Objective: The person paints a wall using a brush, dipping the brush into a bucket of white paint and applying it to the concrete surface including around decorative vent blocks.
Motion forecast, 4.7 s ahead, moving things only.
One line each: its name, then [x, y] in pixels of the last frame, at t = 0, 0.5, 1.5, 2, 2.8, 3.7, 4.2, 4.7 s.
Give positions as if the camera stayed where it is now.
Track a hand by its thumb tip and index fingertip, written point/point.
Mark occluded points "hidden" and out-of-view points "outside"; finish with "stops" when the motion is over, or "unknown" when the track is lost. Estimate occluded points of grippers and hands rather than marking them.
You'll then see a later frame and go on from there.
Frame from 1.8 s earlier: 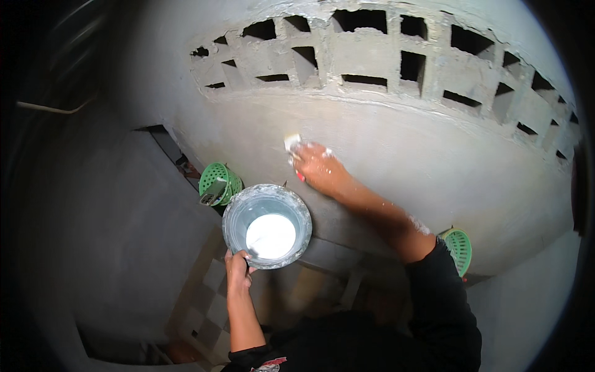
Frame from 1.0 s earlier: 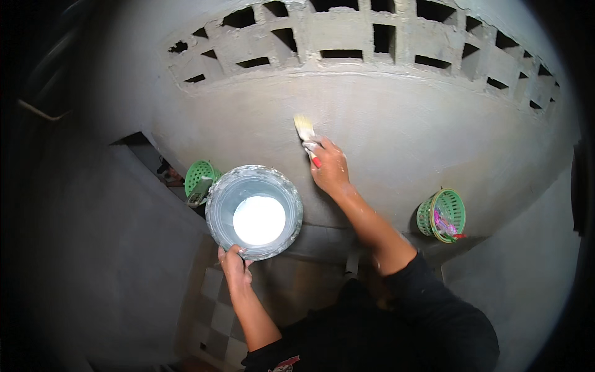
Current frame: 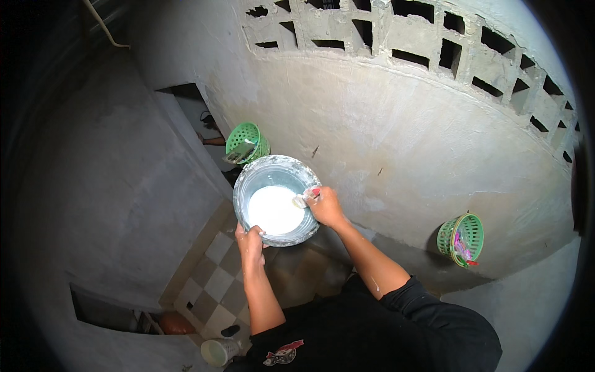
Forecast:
gray plastic paint bucket: [277, 201] [287, 206] [303, 202] [309, 195] [294, 201] [298, 184] [298, 189] [279, 194]
paintbrush with red-tipped handle: [308, 197] [325, 193] [343, 175] [353, 165] [331, 173] [339, 175] [366, 73] [358, 90]
left hand: [261, 229]/[250, 212] [269, 234]/[260, 215] [262, 223]/[258, 212] [260, 207]/[268, 199] [254, 215]/[254, 219] [263, 207]/[262, 210] [261, 208]/[260, 211] [245, 213]/[245, 215]
right hand: [309, 198]/[309, 194] [330, 193]/[329, 190] [349, 173]/[348, 168] [360, 159]/[358, 155] [336, 177]/[337, 175] [348, 178]/[340, 173] [369, 85]/[366, 77] [371, 118]/[358, 98]

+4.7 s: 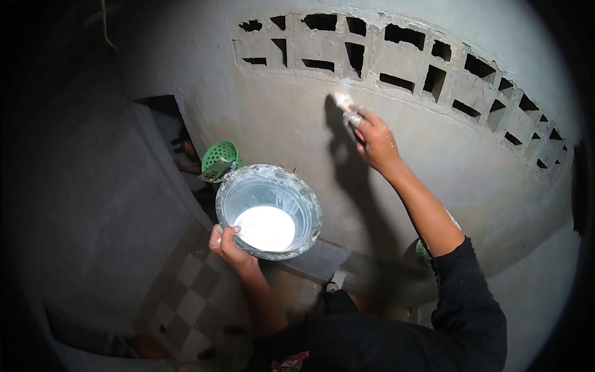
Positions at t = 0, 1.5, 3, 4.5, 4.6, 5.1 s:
gray plastic paint bucket: [269, 212] [279, 214] [266, 217] [262, 217] [265, 218] [258, 217]
paintbrush with red-tipped handle: [349, 111] [358, 104] [319, 99] [311, 112] [323, 75] [309, 124]
left hand: [233, 231]/[233, 233] [237, 227]/[239, 228] [228, 233]/[229, 233] [226, 237]/[224, 241] [228, 236]/[227, 240] [220, 240]/[220, 233]
right hand: [359, 138]/[348, 118] [358, 133]/[353, 115] [321, 120]/[317, 108] [321, 126]/[317, 123] [328, 94]/[327, 84] [320, 135]/[315, 129]

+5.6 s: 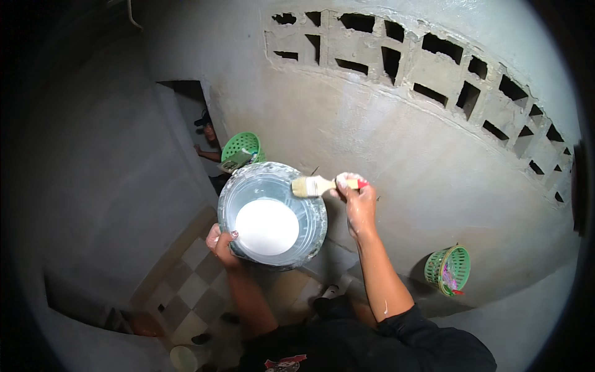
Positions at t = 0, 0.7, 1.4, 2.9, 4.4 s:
paintbrush with red-tipped handle: [328, 185] [296, 220] [300, 224] [318, 214] [316, 117]
left hand: [229, 235]/[230, 233] [225, 237]/[224, 239] [224, 231]/[220, 236] [225, 235]/[219, 243] [236, 243]/[235, 255]
right hand: [341, 180]/[339, 178] [301, 217]/[303, 216] [306, 226]/[304, 218] [318, 222]/[317, 212] [329, 141]/[320, 127]

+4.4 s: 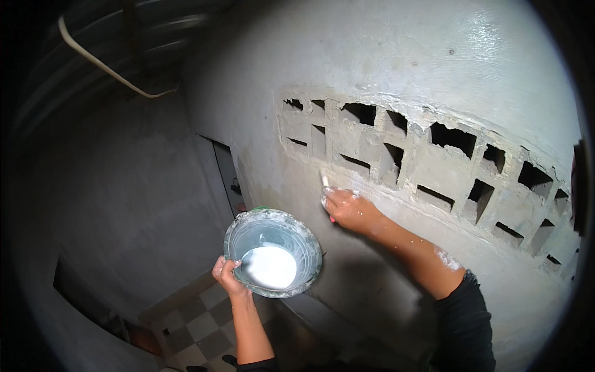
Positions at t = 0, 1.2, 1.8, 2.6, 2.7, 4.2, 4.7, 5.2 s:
paintbrush with red-tipped handle: [326, 191] [352, 186] [360, 180] [370, 204] [366, 201] [366, 210] [372, 231] [381, 235]
right hand: [332, 212]/[327, 200] [353, 198]/[354, 187] [363, 189]/[365, 182] [369, 214]/[371, 206] [366, 208]/[368, 201] [375, 222]/[377, 216] [370, 248]/[369, 239] [374, 251]/[372, 241]

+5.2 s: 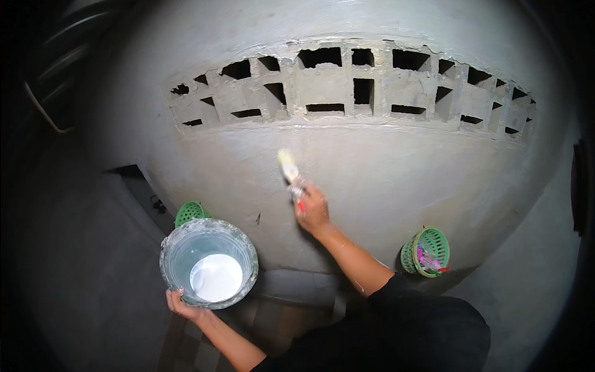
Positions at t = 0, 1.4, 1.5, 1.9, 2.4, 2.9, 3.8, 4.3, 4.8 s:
gray plastic paint bucket: [209, 263] [198, 269] stops
paintbrush with red-tipped handle: [294, 181] [242, 146] [243, 139] [247, 188] [251, 195] [256, 192] [252, 189] [232, 157] [225, 143]
right hand: [297, 200]/[289, 190] [252, 170]/[246, 159] [249, 165]/[243, 154] [258, 197]/[253, 192] [259, 207]/[256, 201] [262, 208]/[262, 204] [259, 204]/[254, 198] [244, 178]/[238, 167] [231, 163]/[229, 158]

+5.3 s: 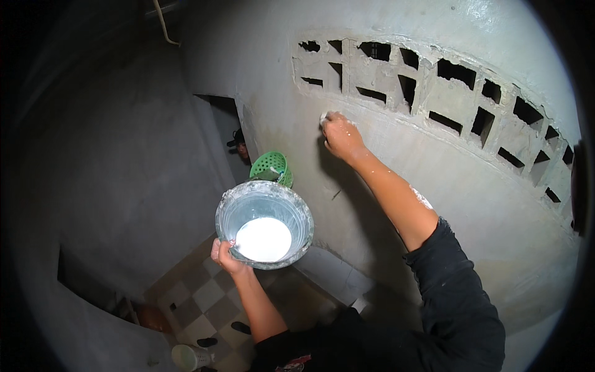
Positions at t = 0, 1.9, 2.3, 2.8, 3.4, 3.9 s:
gray plastic paint bucket: [264, 224] [321, 256] [322, 270] [330, 288] [323, 298] [326, 298]
paintbrush with red-tipped handle: [324, 121] [392, 260] [421, 266] [378, 310] [370, 306] [387, 301]
left hand: [228, 242]/[227, 245] [276, 239]/[277, 238] [285, 248]/[274, 247] [300, 272]/[294, 270] [294, 284]/[290, 285] [299, 285]/[297, 287]
right hand: [330, 138]/[331, 135] [393, 277]/[394, 262] [412, 284]/[415, 266] [370, 328]/[374, 312] [363, 314]/[366, 308] [381, 307]/[381, 303]

